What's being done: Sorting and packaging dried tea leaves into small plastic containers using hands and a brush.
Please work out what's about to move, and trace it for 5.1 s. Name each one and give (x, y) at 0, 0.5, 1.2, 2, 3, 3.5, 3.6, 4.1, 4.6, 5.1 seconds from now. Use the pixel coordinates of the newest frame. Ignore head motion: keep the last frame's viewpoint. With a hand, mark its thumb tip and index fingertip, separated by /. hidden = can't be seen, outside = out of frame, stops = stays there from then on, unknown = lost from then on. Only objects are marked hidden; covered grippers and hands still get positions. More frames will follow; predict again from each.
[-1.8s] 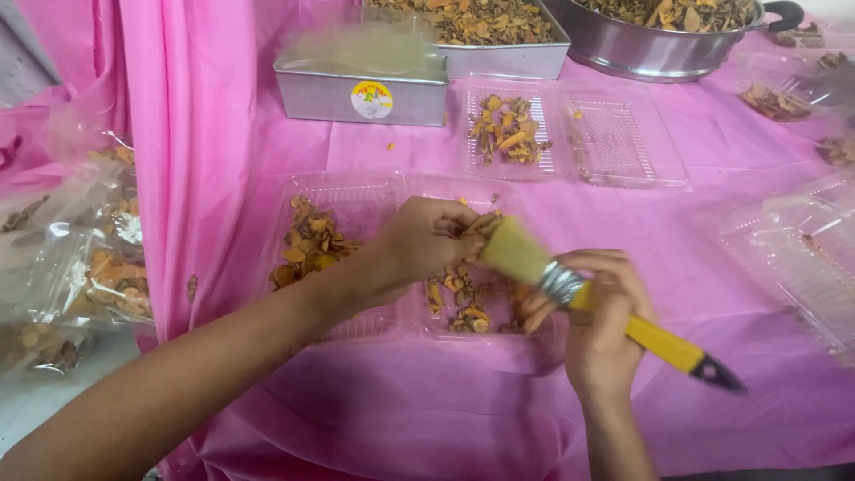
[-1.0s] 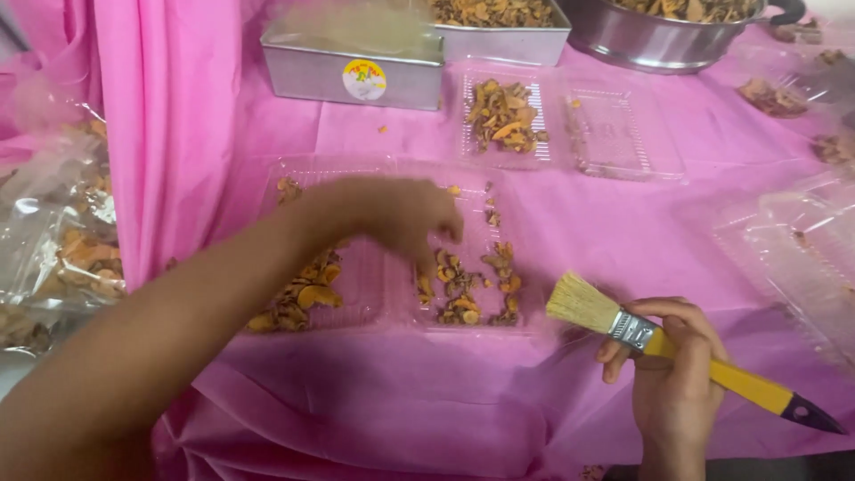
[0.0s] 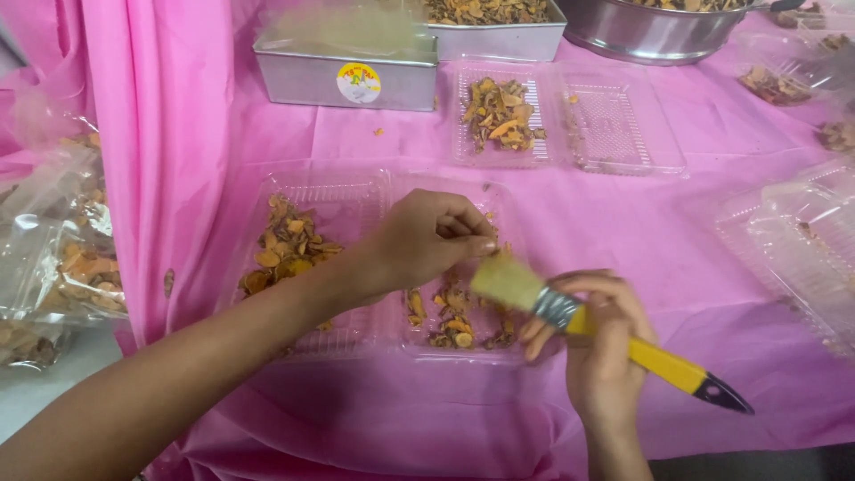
yellow-handled paintbrush: (604, 330) (679, 366) (645, 350) (636, 326) (635, 346) (641, 360) (681, 330) (673, 338) (713, 369) (607, 326)
pinch of dried leaf pieces: hidden hidden hidden hidden (491, 257) (516, 262) (516, 257) (564, 88) hidden hidden
left hand: (490, 248)/(490, 246) (518, 58)/(508, 58) (458, 258)/(467, 262) (514, 105)/(532, 107) (489, 248)/(495, 243) (506, 258)/(516, 250) (514, 255)/(523, 247) (545, 96)/(547, 66) (440, 287)/(440, 302) (473, 261)/(475, 259)
right hand: (599, 292)/(564, 290) (672, 339)/(632, 329) (625, 328)/(609, 306) (623, 303)/(580, 293) (626, 315)/(586, 302) (646, 319)/(580, 311) (661, 306)/(613, 291) (656, 312)/(610, 307) (702, 340)/(653, 330) (594, 292)/(551, 289)

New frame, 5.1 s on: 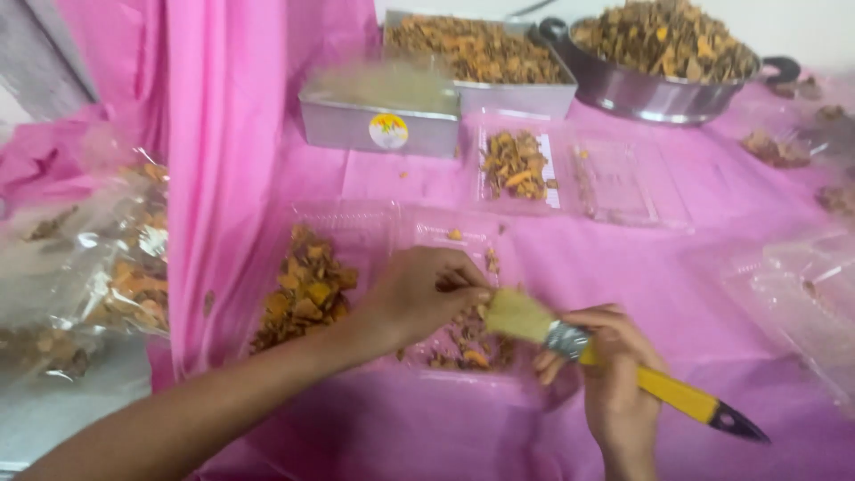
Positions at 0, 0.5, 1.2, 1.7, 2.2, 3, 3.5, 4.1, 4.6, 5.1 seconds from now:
yellow-handled paintbrush: (615, 362) (610, 349) (650, 325) (698, 386) (700, 398) (613, 391) (762, 417) (671, 395) (699, 371) (734, 412)
pinch of dried leaf pieces: (481, 302) (487, 267) (508, 272) (545, 163) hidden hidden hidden hidden hidden hidden
pinch of dried leaf pieces: hidden hidden hidden hidden hidden hidden hidden (513, 299) (533, 297) hidden
left hand: (489, 293)/(491, 292) (488, 277)/(496, 272) (510, 269)/(518, 263) (543, 188)/(553, 190) (488, 324)/(492, 324) (516, 217)/(523, 220) (479, 346)/(517, 363) (501, 302)/(507, 303) (535, 286)/(543, 281) (481, 327)/(490, 310)
right hand: (602, 329)/(562, 324) (599, 327)/(548, 318) (627, 301)/(580, 300) (685, 355)/(637, 343) (692, 376)/(648, 361) (592, 354)/(550, 355) (749, 392)/(705, 374) (661, 364)/(622, 348) (687, 346)/(645, 329) (720, 380)/(675, 360)

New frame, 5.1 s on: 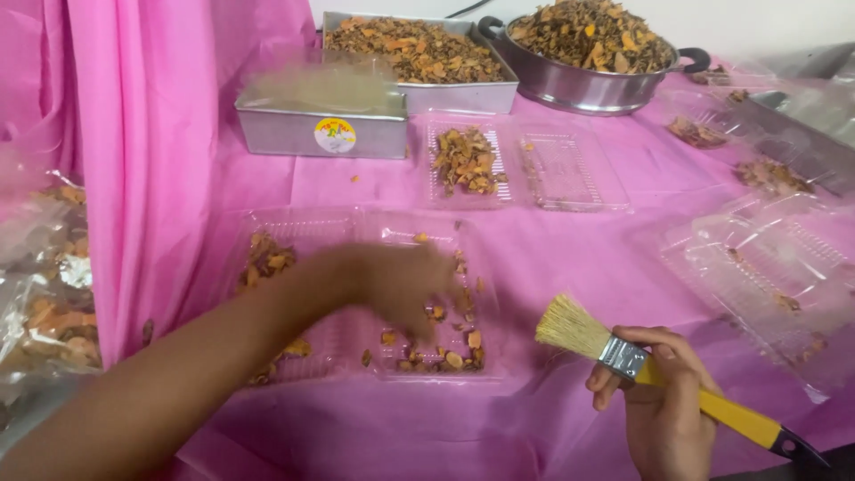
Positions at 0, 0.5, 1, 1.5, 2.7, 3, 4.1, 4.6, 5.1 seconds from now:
yellow-handled paintbrush: (671, 382) (625, 375) (603, 357) (514, 348) (528, 294) (511, 293) (502, 226) (513, 233) (540, 272)
left hand: (437, 329)/(445, 311) (406, 388)/(465, 354) (450, 330)/(472, 326) (378, 408)/(362, 345) (398, 406)/(386, 370) (394, 396)/(384, 365) (405, 412)/(441, 365) (412, 411)/(437, 370) (412, 409)/(438, 369)
right hand: (657, 353)/(617, 340) (609, 351)/(573, 343) (584, 326)/(567, 313) (472, 341)/(448, 349) (486, 289)/(466, 302) (476, 287)/(451, 302) (473, 217)/(459, 233) (497, 229)/(495, 253) (522, 254)/(507, 272)

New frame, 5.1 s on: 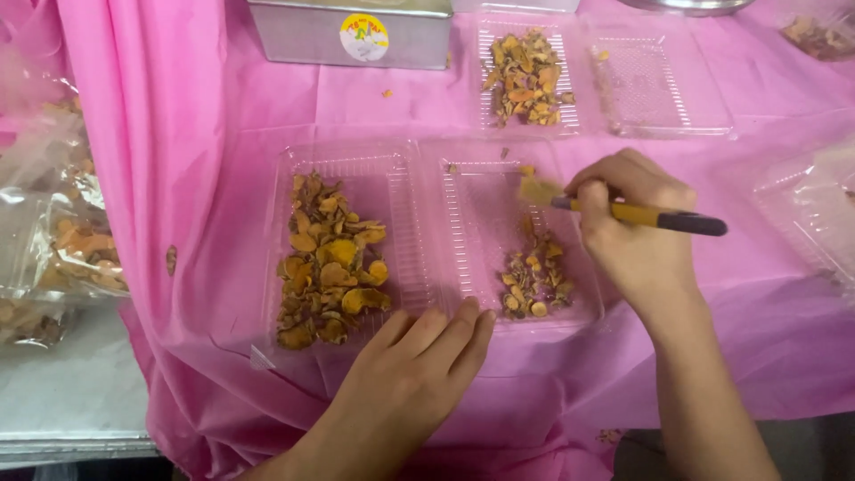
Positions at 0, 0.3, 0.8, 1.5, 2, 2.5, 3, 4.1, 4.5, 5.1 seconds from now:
yellow-handled paintbrush: (615, 210) (732, 258) (687, 313) (648, 319) (709, 338) (714, 332) (823, 375) (787, 345) (744, 303) (756, 270)
small bunch of dried crumbs: (533, 282) (533, 282) (553, 307) (536, 244) (522, 192) (526, 196) (537, 48) hidden hidden hidden
left hand: (455, 354)/(485, 315) (460, 347)/(495, 297) (512, 307)/(556, 331) (542, 333)/(530, 339) (523, 200)/(528, 183) (523, 199)/(528, 176) (549, 38)/(549, 10) (408, 340)/(406, 308) (359, 156)/(355, 162) outside
right hand: (595, 188)/(572, 209) (723, 226)/(684, 238) (711, 293)/(667, 265) (669, 295)/(641, 282) (673, 286)/(640, 272) (692, 262)/(627, 257) (798, 336)/(754, 314) (719, 316)/(777, 311) (717, 294)/(764, 275) (808, 327)/(761, 272)

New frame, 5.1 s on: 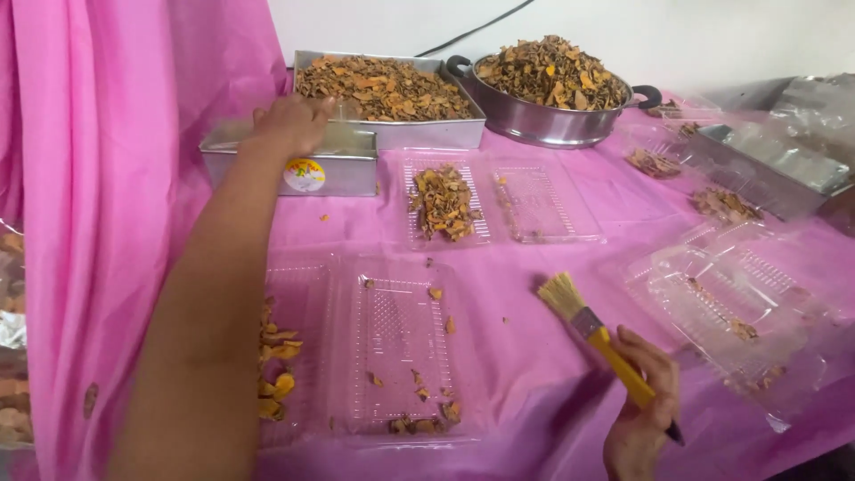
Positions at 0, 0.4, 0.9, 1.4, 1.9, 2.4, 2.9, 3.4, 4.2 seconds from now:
yellow-handled paintbrush: (607, 351) (593, 336) (545, 352) stops
clear plastic clamshell container: (494, 199) (494, 199) (494, 199) (493, 197) (467, 230) (478, 263) stops
clear zip bag: (315, 123) (302, 120) (230, 108) (90, 396) (199, 394) (267, 430) (385, 459) (408, 478) outside
handful of dried orange-brown pieces: (442, 202) (442, 202) (442, 202) (447, 203) (440, 250) (465, 295) (450, 322) stops
left hand: (331, 99)/(328, 99) (294, 72)/(285, 104) (120, 62)/(85, 72) outside outside/(170, 472) outside/(167, 470) outside/(329, 449) outside/(359, 459) outside/(374, 458)
right hand: (671, 393)/(636, 349) (626, 343)/(638, 352) (578, 323)/(578, 307) (502, 248)/(501, 237) (540, 274)/(527, 264) (579, 278)/(545, 288) (435, 377)/(399, 341) (444, 422)/(430, 387) (455, 428)/(453, 398)

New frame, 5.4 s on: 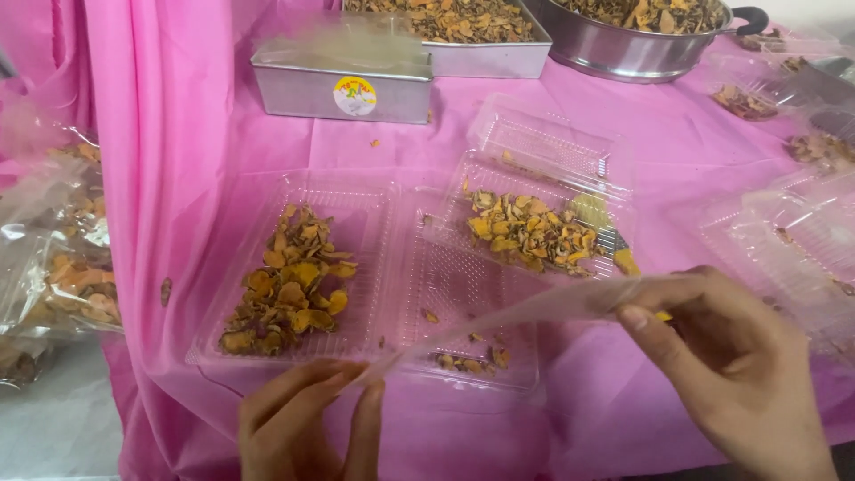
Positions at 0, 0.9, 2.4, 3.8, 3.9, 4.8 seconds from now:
clear zip bag: (497, 327) (510, 391) (536, 305) (432, 200) (435, 199) (475, 187)
handful of dried orange-brown pieces: (526, 230) (526, 230) (526, 230) (521, 226) (521, 227) (547, 133)
left hand: (386, 382)/(340, 373) (355, 387)/(357, 382) (361, 315)/(363, 312) (451, 254)/(466, 174) (455, 255)/(467, 173) (505, 231)/(500, 134)
right hand: (630, 320)/(624, 308) (673, 393)/(657, 420) (689, 363)/(696, 400) (531, 257)/(502, 212) (527, 253)/(503, 214) (549, 119)/(558, 104)

